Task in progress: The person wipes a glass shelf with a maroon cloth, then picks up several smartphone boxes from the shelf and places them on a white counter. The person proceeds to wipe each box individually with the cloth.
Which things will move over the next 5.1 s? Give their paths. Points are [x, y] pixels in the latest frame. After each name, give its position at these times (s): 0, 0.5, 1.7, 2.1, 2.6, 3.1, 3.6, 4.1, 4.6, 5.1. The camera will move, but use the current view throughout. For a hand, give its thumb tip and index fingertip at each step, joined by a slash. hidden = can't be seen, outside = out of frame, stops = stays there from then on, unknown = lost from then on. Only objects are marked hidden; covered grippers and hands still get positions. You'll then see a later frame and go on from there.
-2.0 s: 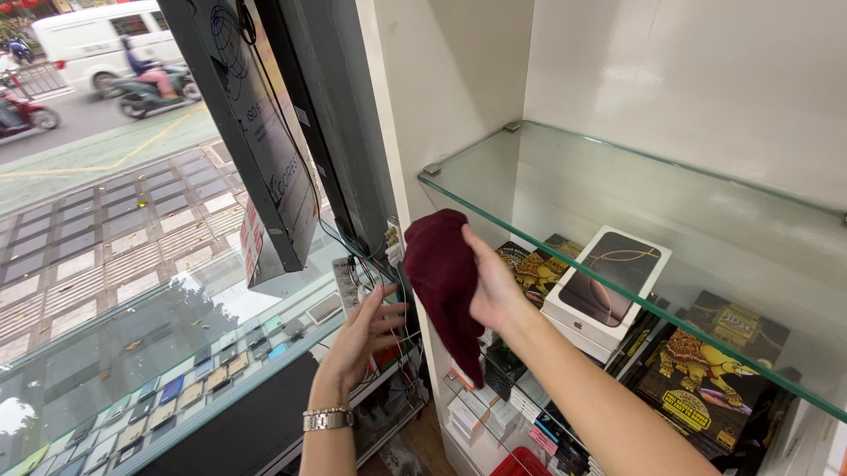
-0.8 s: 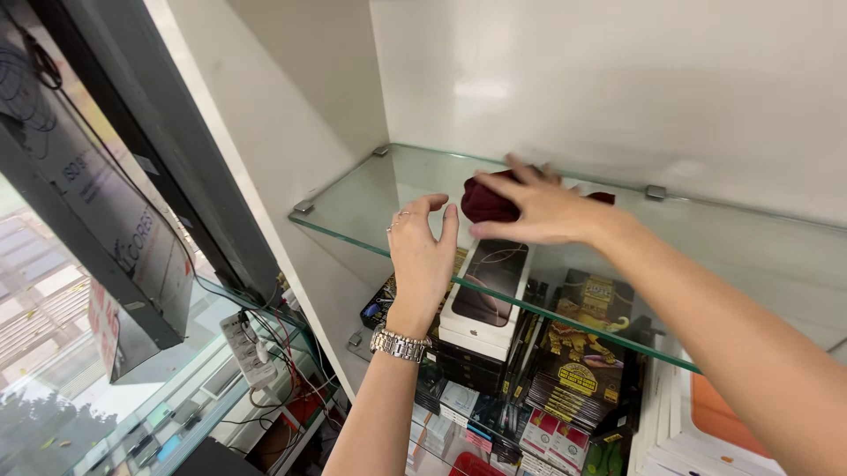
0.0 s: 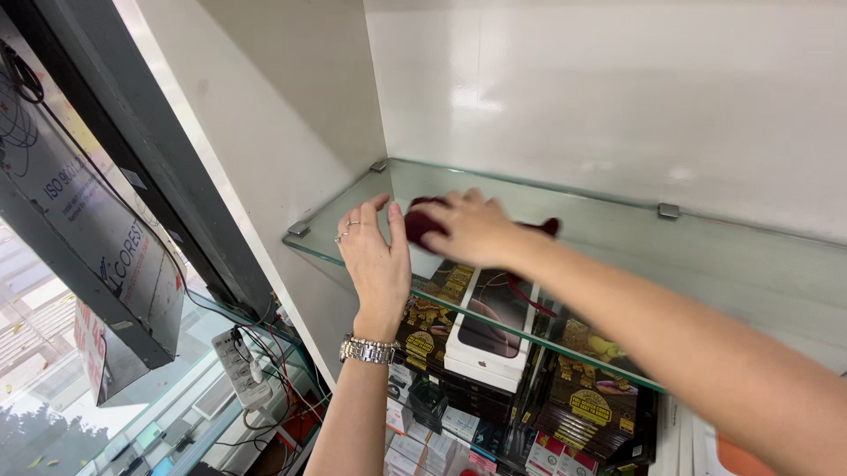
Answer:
maroon cloth: [457, 225] [437, 197] [421, 250] [690, 265] [846, 290] outside outside outside outside outside
left hand: [394, 207]/[385, 201] [360, 211]/[348, 194] [358, 270]/[327, 233] [749, 333]/[713, 246] [790, 286]/[748, 234] [822, 291]/[772, 245] outside outside unknown
right hand: [429, 239]/[425, 208] [406, 200]/[409, 174] [392, 286]/[367, 248] [627, 279]/[618, 238] [760, 284]/[765, 249] outside outside outside outside outside

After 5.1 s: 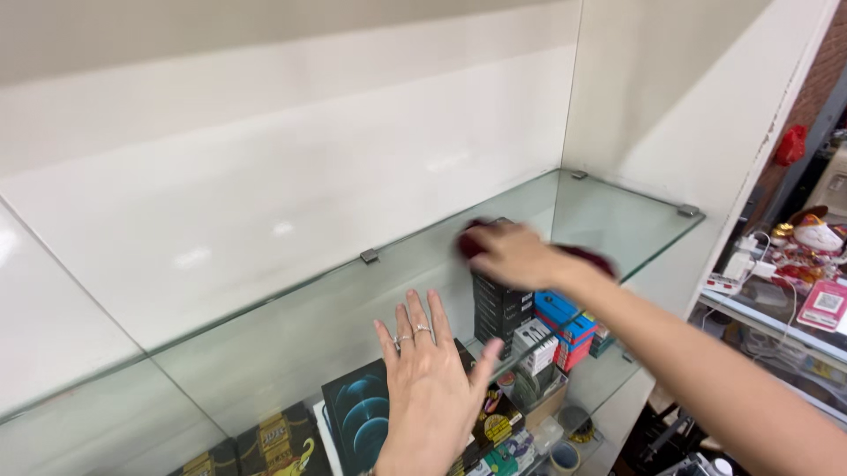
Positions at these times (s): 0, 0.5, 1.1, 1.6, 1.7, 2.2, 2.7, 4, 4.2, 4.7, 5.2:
maroon cloth: [523, 251] [547, 194] [649, 211] [534, 278] [496, 290] [335, 453] outside [523, 377] [519, 384] stops
stack of phone boxes topped by a black and blue box: [364, 423] [364, 423] [364, 423] [364, 423] [364, 423] [364, 423] [364, 423] [364, 423] [383, 453] [381, 448] [372, 471]
left hand: [496, 340]/[423, 291] [519, 373]/[425, 301] [529, 359]/[453, 279] outside outside outside outside outside outside outside outside
right hand: [470, 264]/[469, 237] [519, 202]/[518, 182] [616, 210]/[628, 189] [487, 296]/[501, 260] [443, 318]/[458, 278] outside outside [495, 390]/[499, 392] [458, 436]/[449, 444] [444, 450]/[432, 461] [430, 473]/[419, 471]

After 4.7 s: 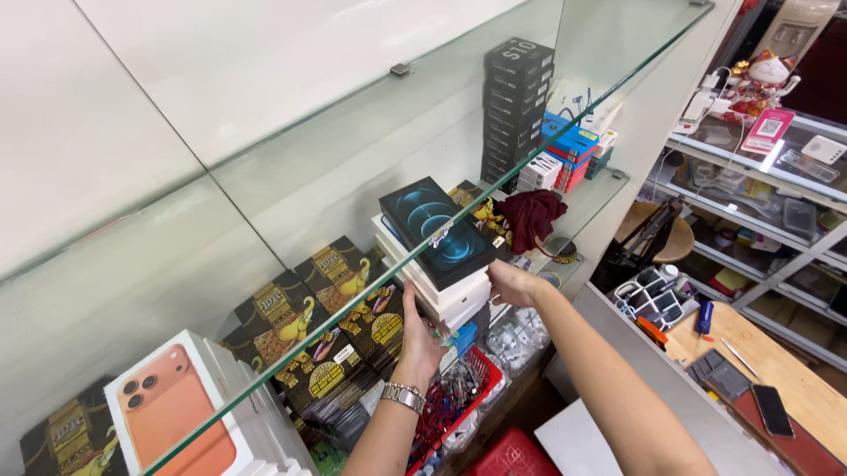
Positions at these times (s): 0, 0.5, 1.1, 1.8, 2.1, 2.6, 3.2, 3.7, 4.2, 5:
stack of phone boxes topped by a black and blue box: [435, 254] [439, 262] [457, 290] [488, 348] [469, 346] [508, 379] [649, 428] outside outside outside
left hand: [406, 287]/[430, 308] [414, 297]/[427, 297] [422, 323]/[442, 318] [442, 396]/[465, 373] [426, 400]/[460, 375] [464, 449]/[481, 408] outside/[593, 443] outside outside outside
right hand: [478, 264]/[464, 279] [476, 273]/[459, 282] [499, 300]/[479, 303] [546, 360]/[522, 346] [530, 360]/[504, 351] [573, 398]/[545, 376] outside/[656, 443] outside outside outside

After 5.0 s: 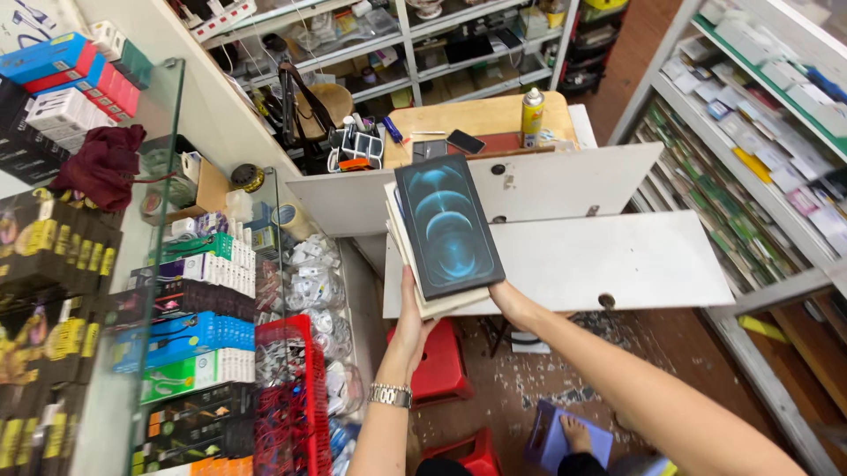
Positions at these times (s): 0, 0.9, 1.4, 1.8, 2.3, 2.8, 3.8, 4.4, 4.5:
stack of phone boxes topped by a black and blue box: [445, 238] [556, 241] [556, 240] [581, 231] stops
left hand: [404, 271]/[422, 265] [538, 253]/[536, 258] [541, 249]/[535, 256] [535, 234]/[529, 236] [517, 220]/[513, 218] [352, 353]/[352, 347] outside outside outside
right hand: [481, 264]/[471, 259] [575, 263]/[565, 268] [574, 261]/[565, 263] [611, 218]/[603, 218] [537, 207]/[533, 199] [379, 313]/[371, 303] outside outside outside

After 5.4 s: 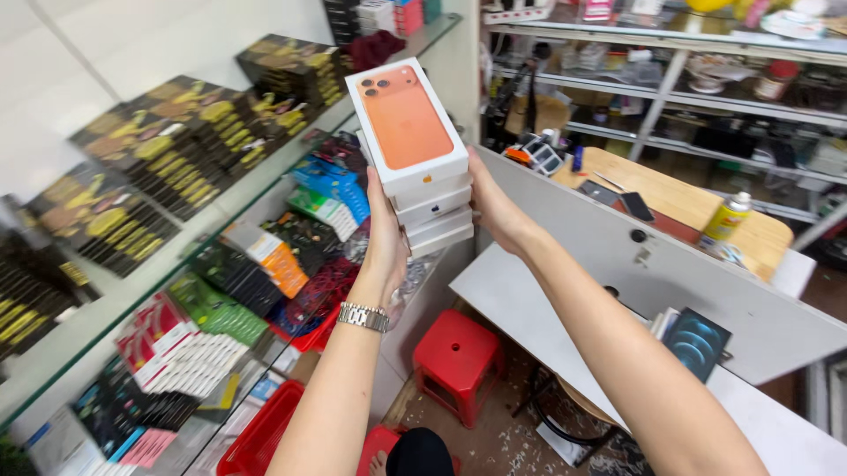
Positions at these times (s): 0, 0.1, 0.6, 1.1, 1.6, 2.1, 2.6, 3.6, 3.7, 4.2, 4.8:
stack of white phone boxes topped by an orange phone picture: [413, 152] [475, 171] [617, 269] [617, 306] [613, 307] [633, 315] stops
left hand: [370, 171]/[405, 160] [431, 190]/[462, 183] [575, 273]/[588, 282] [590, 297]/[587, 306] [587, 304]/[577, 305] [573, 273]/[575, 271] [458, 222]/[460, 220] outside outside outside outside
right hand: [475, 153]/[450, 165] [526, 184]/[498, 190] [642, 305]/[634, 295] [632, 337]/[621, 335] [633, 334]/[630, 331] [606, 274]/[622, 268] [472, 224]/[485, 201] outside outside outside outside

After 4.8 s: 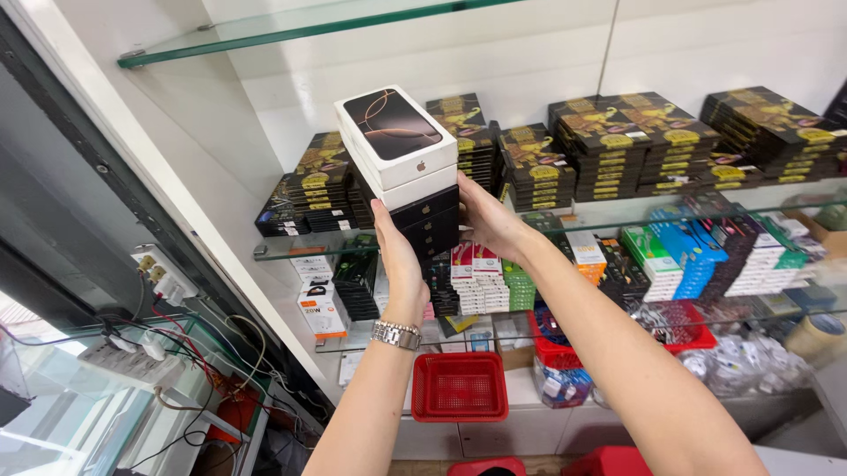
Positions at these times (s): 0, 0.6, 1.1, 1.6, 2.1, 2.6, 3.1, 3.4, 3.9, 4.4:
stack of black and white phone boxes topped by a bronze phone picture: [402, 172] [606, 262] outside outside outside outside outside stops
left hand: [373, 204]/[389, 200] [577, 303]/[556, 299] [796, 430]/[801, 423] outside outside outside outside outside outside outside
right hand: [461, 171]/[432, 186] [686, 290]/[633, 285] outside outside outside outside outside outside outside outside

